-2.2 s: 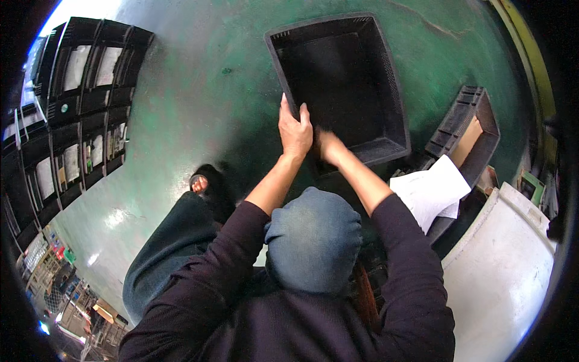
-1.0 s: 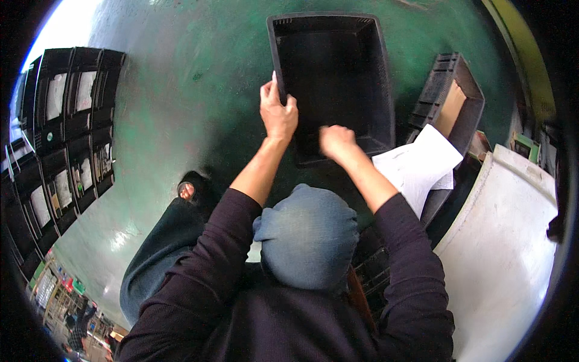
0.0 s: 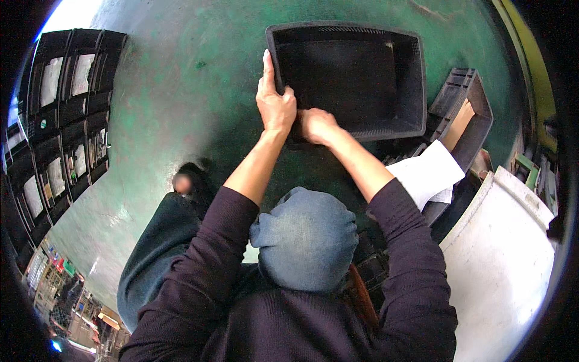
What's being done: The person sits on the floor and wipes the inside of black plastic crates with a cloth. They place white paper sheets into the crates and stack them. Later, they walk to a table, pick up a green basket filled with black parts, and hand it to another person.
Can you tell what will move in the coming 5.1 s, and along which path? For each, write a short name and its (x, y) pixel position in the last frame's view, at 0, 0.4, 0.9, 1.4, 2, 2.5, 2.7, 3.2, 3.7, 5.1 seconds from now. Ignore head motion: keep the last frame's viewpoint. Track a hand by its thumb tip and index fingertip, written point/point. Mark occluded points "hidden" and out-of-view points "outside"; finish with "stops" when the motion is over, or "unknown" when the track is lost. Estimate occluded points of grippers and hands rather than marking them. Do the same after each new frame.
black plastic crate: (346, 81) (354, 88) (356, 92) (343, 101) (353, 106) stops
gray cloth rag: (298, 132) (361, 133) (380, 122) (365, 139) (272, 142) (265, 186) (262, 192) (223, 176) (249, 165) (230, 186)
plain white paper sheet: (429, 174) (429, 174) (429, 174) (429, 174) (429, 174) (414, 188) (417, 188) (411, 179) (477, 189) (335, 100)
left hand: (284, 87)/(264, 51) (290, 89)/(276, 50) (291, 95)/(278, 54) (279, 82)/(271, 41) (316, 133)/(286, 142) (302, 184)/(276, 183) (298, 195)/(273, 188) (254, 162)/(234, 165) (285, 152)/(262, 152) (265, 181)/(249, 168)
right hand: (304, 125)/(301, 123) (361, 129)/(364, 130) (387, 125)/(390, 127) (366, 146)/(366, 142) (398, 193)/(405, 194) (380, 199)/(393, 195) (405, 186)/(413, 184) (448, 182)/(450, 180) (507, 223)/(510, 218) (317, 102)/(341, 74)

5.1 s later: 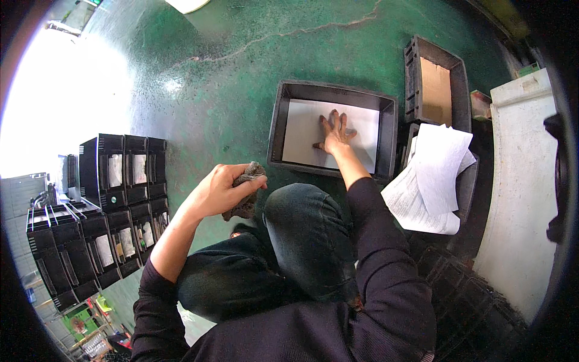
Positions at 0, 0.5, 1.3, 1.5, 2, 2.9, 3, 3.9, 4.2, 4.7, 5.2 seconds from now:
black plastic crate: (333, 129) (325, 120) (79, 178) (80, 173) (82, 166) stops
gray cloth rag: (246, 194) (235, 188) (191, 229) (192, 230) (193, 243) (184, 203) (190, 191) (498, 305) (451, 265) (182, 234) (191, 233)
plain white paper sheet: (330, 136) (330, 124) (75, 188) (75, 184) hidden hidden hidden hidden hidden hidden hidden
black plastic crate: hidden hidden hidden hidden hidden (494, 352) (494, 348) hidden hidden (292, 122) (293, 133)
left hand: (262, 181)/(258, 184) (250, 170)/(249, 159) (181, 217)/(195, 218) (183, 217)/(197, 219) (194, 229)/(199, 236) (186, 175)/(192, 185) (198, 165)/(203, 173) (492, 318)/(512, 288) (462, 294)/(462, 264) (192, 217)/(202, 209) (197, 214)/(199, 213)
right hand: (318, 144)/(325, 114) (381, 129)/(383, 126) (72, 164)/(87, 157) (73, 162)/(87, 157) (156, 134)/(166, 104) unknown

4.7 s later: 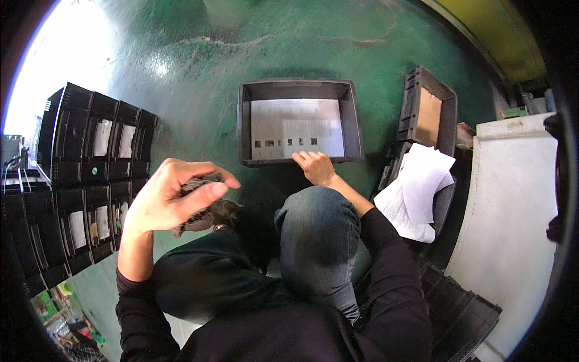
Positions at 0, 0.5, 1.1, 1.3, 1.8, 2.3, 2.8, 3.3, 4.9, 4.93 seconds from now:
gray cloth rag: (206, 208) (199, 213) (227, 176) (231, 172) (204, 186) (207, 162) (226, 154) (185, 143) (282, 73) (291, 77)
black plastic crate: (299, 121) (296, 132) (296, 132) (296, 132) (292, 125) (308, 123) (337, 115) (342, 112) (314, 124) (314, 124)
white paper sheet with black printed squares: (297, 129) (290, 141) (385, 130) (427, 193) (423, 206) stops
left hand: (228, 189)/(231, 183) (209, 193)/(207, 193) (244, 156)/(238, 157) (250, 151)/(242, 153) (214, 153)/(200, 150) (196, 138)/(197, 158) (189, 146)/(172, 161) (129, 98)/(124, 124) outside outside
right hand: (300, 164)/(297, 158) (314, 120)/(315, 113) (424, 147)/(427, 131) (452, 207)/(454, 194) (316, 157)/(324, 152) (358, 135)/(342, 142) (377, 145)/(362, 146) (383, 148)/(367, 147) (336, 159)/(337, 150) (339, 155)/(340, 146)

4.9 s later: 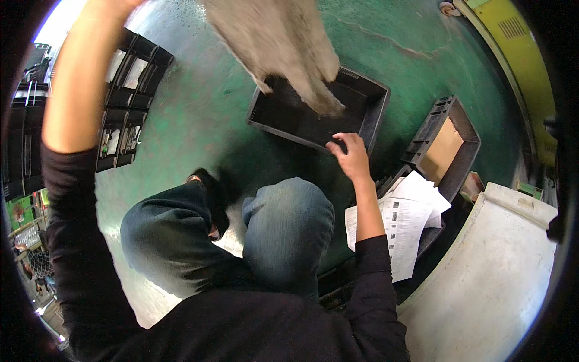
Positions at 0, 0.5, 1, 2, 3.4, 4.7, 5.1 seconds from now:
gray cloth rag: (282, 45) (325, 104) (366, 104) (309, 135) (286, 124) (303, 135) (350, 156)
left hand: outside (268, 89)/(256, 75) (269, 91)/(262, 74) (269, 89)/(262, 74) (271, 86)/(265, 72) (276, 86)/(268, 71) (280, 87)/(273, 71)
right hand: (334, 147)/(339, 139) (317, 106)/(326, 96) (353, 99)/(356, 98) (312, 138)/(306, 133) (294, 127)/(287, 120) (299, 136)/(301, 129) (339, 152)/(346, 152)

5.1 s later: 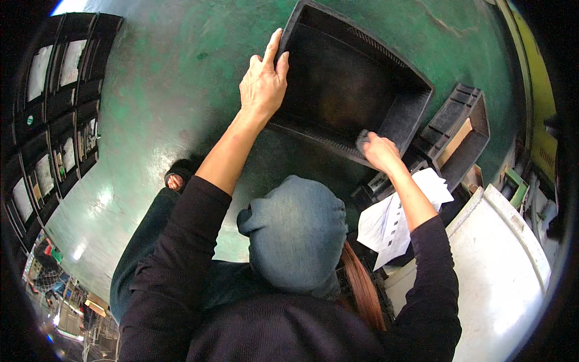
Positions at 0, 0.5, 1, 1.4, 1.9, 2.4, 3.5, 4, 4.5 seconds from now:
gray cloth rag: (364, 142) (279, 119) (280, 115) (325, 147) (286, 148) (289, 145) (292, 51) (376, 139) (372, 147)
black plastic crate: (348, 83) (350, 89) (350, 88) (347, 90) (341, 94) (346, 99) (347, 103) (353, 101) (354, 102)
left hand: (286, 57)/(276, 32) (289, 57)/(280, 31) (289, 56)/(280, 31) (317, 4)/outside (284, 105)/(271, 84) (291, 101)/(281, 80) (280, 81)/(260, 59) (287, 83)/(270, 50) (287, 81)/(275, 48)
right hand: (353, 138)/(358, 136) (279, 115)/(279, 109) (290, 113)/(288, 105) (329, 137)/(331, 133) (291, 143)/(293, 137) (278, 142)/(283, 139) (298, 58)/(303, 58) (372, 142)/(375, 141) (369, 150)/(371, 147)

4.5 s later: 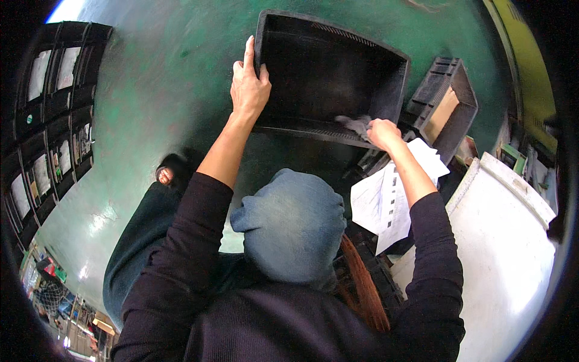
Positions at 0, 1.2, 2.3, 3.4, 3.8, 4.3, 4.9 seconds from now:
gray cloth rag: (356, 126) (286, 146) (305, 51) (323, 94) (261, 131) (187, 114) (131, 138)
black plastic crate: (329, 80) (309, 72) (322, 67) (314, 65) stops
white paper sheet with black printed squares: (396, 208) (396, 208) hidden (414, 232) (414, 213) (405, 101) (321, 80)
left hand: (263, 67)/(249, 38) (263, 78)/(243, 57) (269, 69)/(259, 43) (369, 89)/(349, 86) (312, 109)/(297, 107) (205, 63)/(212, 72) (116, 99)/(136, 102)
right hand: (354, 128)/(356, 126) (293, 139)/(293, 137) (317, 64)/(308, 59) (386, 180)/(401, 176) (411, 214)/(412, 212) (395, 88)/(394, 84) (282, 87)/(302, 60)

